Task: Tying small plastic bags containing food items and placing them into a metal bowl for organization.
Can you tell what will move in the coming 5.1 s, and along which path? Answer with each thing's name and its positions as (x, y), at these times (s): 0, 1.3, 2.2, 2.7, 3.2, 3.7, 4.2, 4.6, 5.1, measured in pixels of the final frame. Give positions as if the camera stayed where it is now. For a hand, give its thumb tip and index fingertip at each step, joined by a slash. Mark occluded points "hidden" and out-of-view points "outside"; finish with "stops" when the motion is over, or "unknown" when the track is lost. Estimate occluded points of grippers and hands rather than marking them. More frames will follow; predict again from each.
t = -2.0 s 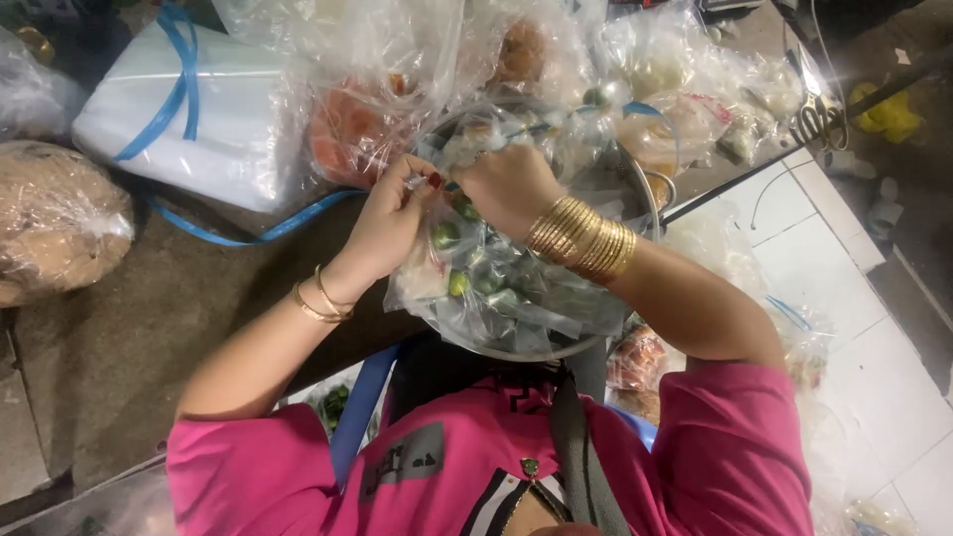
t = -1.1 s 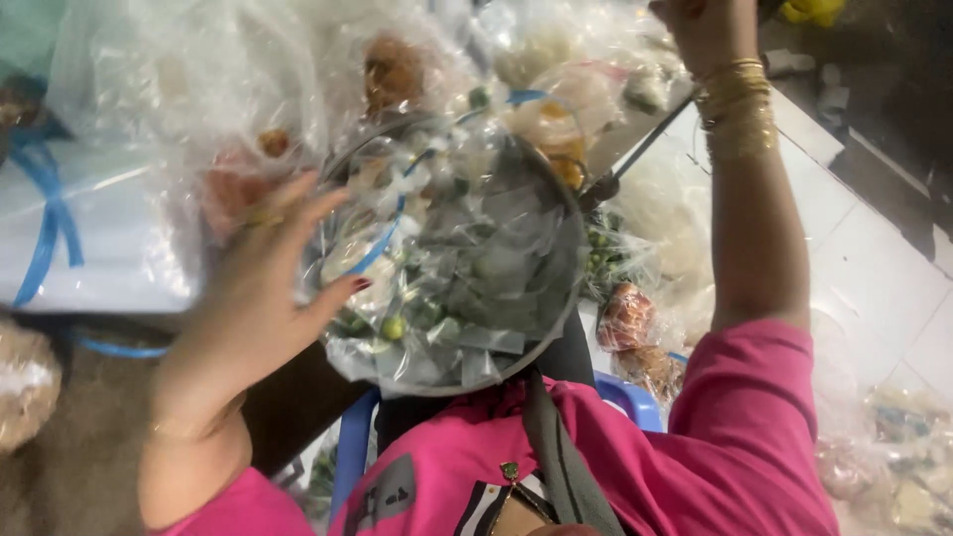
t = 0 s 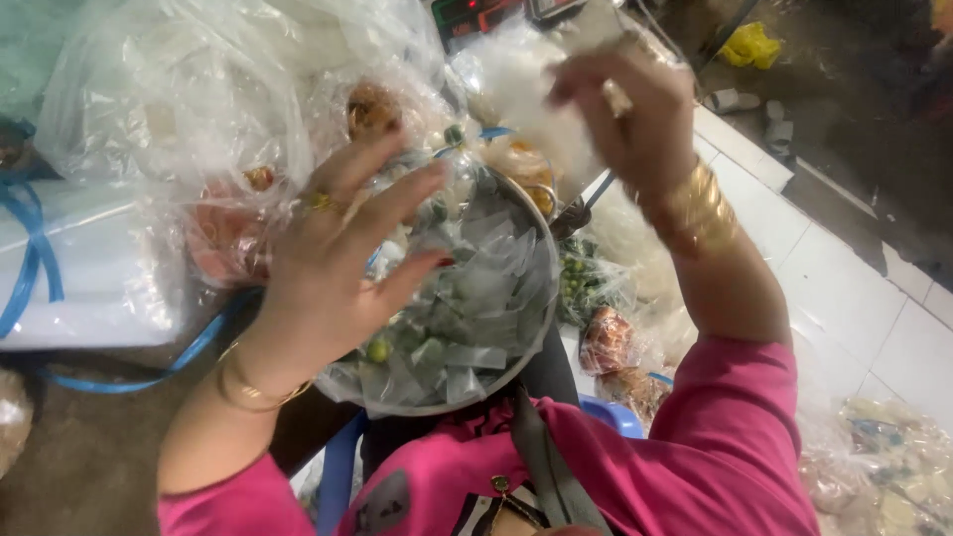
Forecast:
small clear bag of pale food: hidden (385, 358) (314, 412) (308, 415) (310, 418) (317, 411) (320, 373) (319, 321) (307, 309)
small orange seasoning packets: hidden hidden hidden hidden (276, 167) (247, 121) (385, 130) (365, 105) (358, 231)
left hand: (442, 254)/(426, 183) (354, 383)/(370, 373) (250, 462)/(265, 450) (241, 481)/(255, 464) (253, 470)/(251, 458) (257, 459)/(251, 446) (299, 405)/(313, 398) (325, 305)/(333, 300) (324, 273)/(327, 260)
right hand: (590, 73)/(569, 78) (450, 209)/(447, 205) (394, 102)/(402, 100) (259, 137)/(249, 135) (270, 160)/(276, 158) (254, 116)/(257, 118) (379, 128)/(385, 134) (387, 96)/(382, 92) (396, 226)/(382, 204)

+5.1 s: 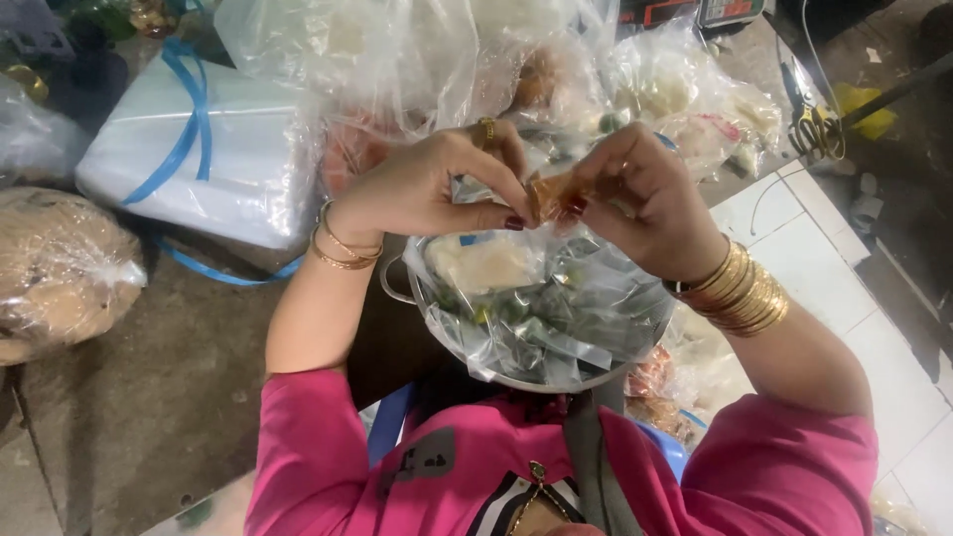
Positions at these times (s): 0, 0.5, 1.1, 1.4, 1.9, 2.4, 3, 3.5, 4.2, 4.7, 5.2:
small clear bag of pale food: (488, 261) (492, 272) (494, 273) (496, 272) (498, 265) (492, 269) (543, 268) (547, 270) (533, 267) (560, 280) (563, 274)
small orange seasoning packets: (551, 197) (562, 211) (562, 208) (563, 196) (544, 221) (551, 236) (560, 254) (568, 256) (553, 262) hidden hidden
left hand: (513, 229)/(526, 218) (519, 241)/(537, 228) (516, 239)/(530, 231) (517, 241)/(528, 231) (509, 240)/(523, 229) (502, 259)/(516, 249) (518, 247)/(529, 226) (532, 237)/(534, 214) (551, 228)/(545, 215) (575, 272)/(596, 252) (579, 245)/(585, 225)
right hand: (589, 202)/(591, 177) (604, 208)/(591, 190) (588, 207)/(581, 191) (587, 203)/(578, 189) (585, 201)/(572, 179) (610, 82)/(613, 81) (568, 183)/(567, 173) (575, 174)/(575, 167) (618, 306)/(603, 274) (593, 263)/(596, 255) (597, 260)/(607, 244)

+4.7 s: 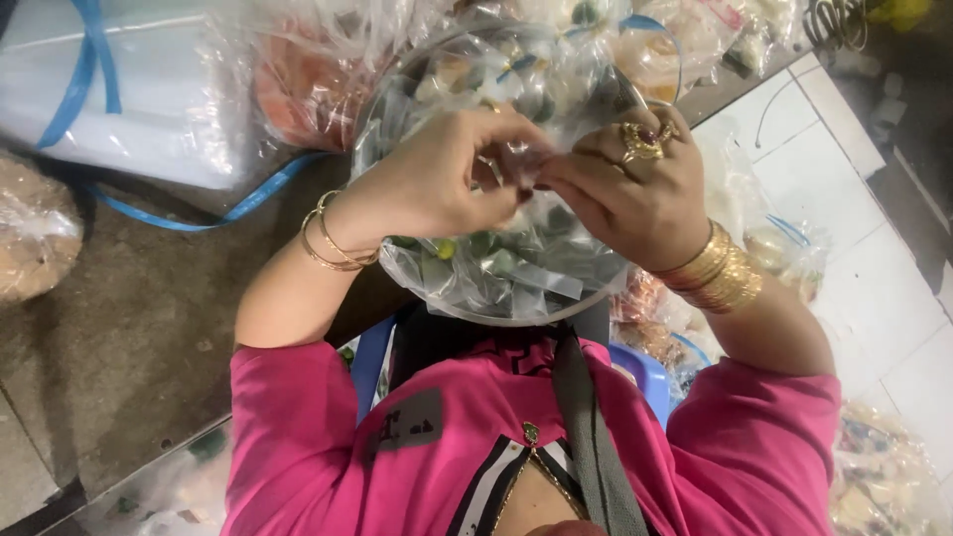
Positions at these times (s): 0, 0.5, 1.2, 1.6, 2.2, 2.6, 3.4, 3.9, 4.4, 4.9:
small clear bag of pale food: (506, 201) (509, 194) (492, 192) (492, 191) (592, 178) (531, 278) (516, 232) (567, 225) (490, 279) (481, 274)
small green lime: hidden (527, 208) (505, 181) (509, 184) (631, 195) hidden hidden hidden (549, 290) (513, 280)
left hand: (521, 190)/(545, 165) (527, 159)/(534, 134) (504, 148)/(513, 132) (517, 149)/(515, 135) (671, 132)/(678, 129) (670, 279)/(698, 273) (607, 200)/(612, 180) (640, 238)/(655, 208) (571, 218)/(576, 204) (536, 214)/(544, 198)
right hand: (545, 179)/(547, 169) (552, 176)/(562, 156) (676, 29)/(672, 33) (671, 39)/(669, 41) (621, 219)/(620, 203) (701, 228)/(709, 233) (614, 243)/(623, 229) (674, 265)/(652, 231) (588, 289)/(587, 270) (568, 256)/(560, 238)

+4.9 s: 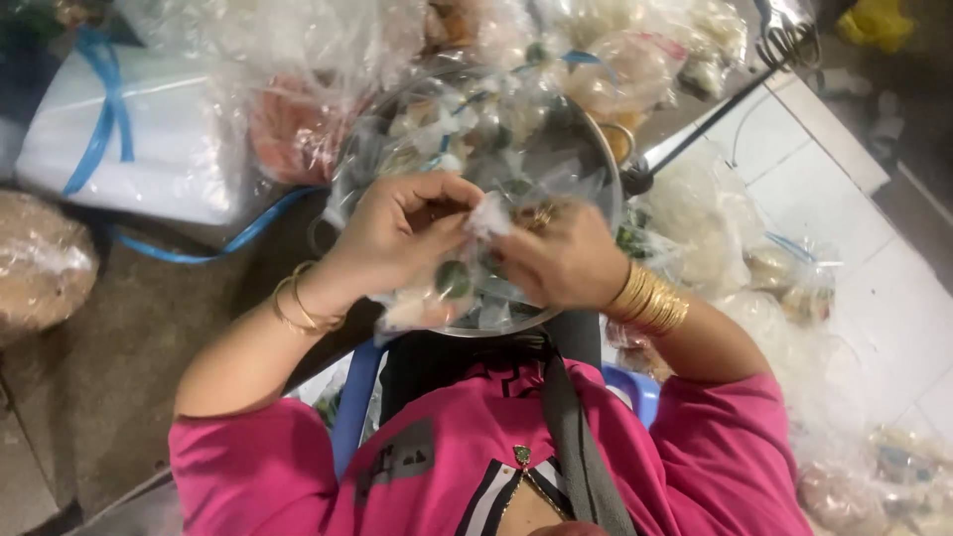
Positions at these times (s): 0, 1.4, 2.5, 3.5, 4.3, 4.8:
small clear bag of pale food: (439, 283) (426, 191) stops
small clear bag of pale food: hidden hidden (446, 248) (377, 241) (397, 287) (388, 256)
small orange seasoning packets: hidden hidden hidden hidden (353, 76) outside
left hand: (467, 218)/(475, 204) (443, 200)/(455, 129) (417, 255)/(429, 206) (338, 291)/(330, 266) (350, 290)/(364, 280) (354, 264)/(366, 254)
right hand: (502, 256)/(489, 238) (627, 37)/(623, 46) (517, 188)/(476, 192) (414, 223)/(406, 215) (352, 63)/(354, 62) outside

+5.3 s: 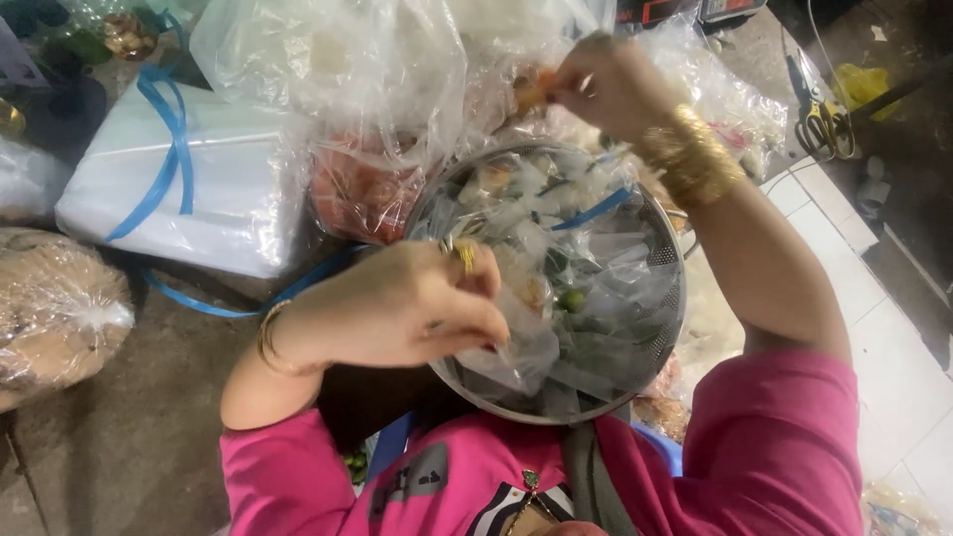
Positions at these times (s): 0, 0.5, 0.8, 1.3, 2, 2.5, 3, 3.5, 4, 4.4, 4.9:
small clear bag of pale food: (514, 350) (509, 338) (523, 338) (541, 336) (682, 382) (679, 335) (674, 334) (674, 328) (675, 328) (686, 318) (692, 322)
small orange seasoning packets: (536, 89) (544, 273) (543, 336) hidden hidden hidden (689, 331) (691, 327) (691, 332) hidden hidden
small green lime: hidden hidden hidden hidden (686, 401) (669, 342) (658, 331) (659, 327) (659, 328) (669, 321) (669, 324)
left hand: (481, 348)/(492, 339) (509, 318)/(520, 305) (527, 328)/(518, 305) (535, 322)/(544, 279) (687, 365)/(698, 342) (677, 323)/(698, 291) (657, 308)/(667, 301) (672, 297)/(670, 285) (680, 294)/(674, 285) (714, 281)/(715, 254) (718, 282)/(717, 269)
right hand: (555, 98)/(564, 96) (577, 275)/(584, 260) (584, 316)/(574, 303) (646, 295)/(651, 279) (699, 340)/(742, 322) (686, 312)/(696, 295) (707, 157)/(701, 155) (656, 160)/(657, 172) (705, 171)/(703, 182) (734, 274)/(745, 270) (742, 289)/(757, 287)

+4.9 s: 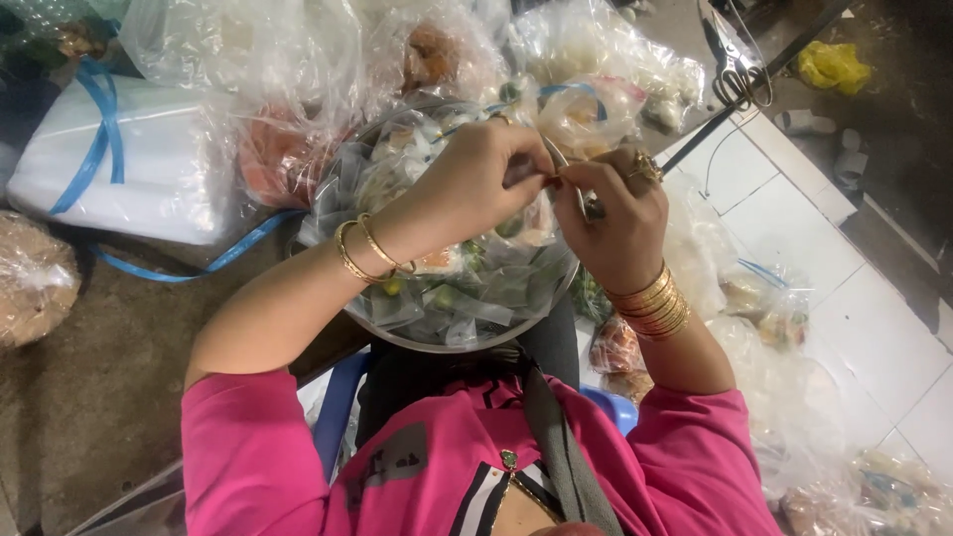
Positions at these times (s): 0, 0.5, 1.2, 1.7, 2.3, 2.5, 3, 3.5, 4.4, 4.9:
blue ribbon strung with small food bags: (417, 149) (417, 149) (417, 149) (417, 149) (417, 149) (417, 149) (417, 149) (457, 150) (468, 133) (447, 214)
small clear bag of pale food: (529, 220) (556, 340) (523, 223) (540, 238) (478, 284) (464, 259) (415, 241) (431, 231) (328, 172) (336, 212)
small green lime: (509, 225) hidden hidden (542, 250) (484, 293) (461, 265) (452, 235) (444, 210) (324, 178) (335, 213)
left hand: (545, 181)/(545, 170) (558, 238)/(564, 236) (512, 208)/(518, 189) (546, 218)/(557, 180) (493, 251)/(501, 241) (483, 234)/(477, 222) (427, 190)/(427, 182) (434, 173)/(437, 144) (308, 51)/(329, 87) (344, 116)/(353, 134)
right hand: (567, 185)/(571, 178) (537, 227)/(527, 205) (543, 250)/(552, 233) (547, 223)/(527, 211) (532, 255)/(522, 241) (520, 269)/(497, 240) (478, 175)/(444, 143) (476, 156)/(466, 146) (580, 22)/(566, 22) (525, 208)/(517, 173)

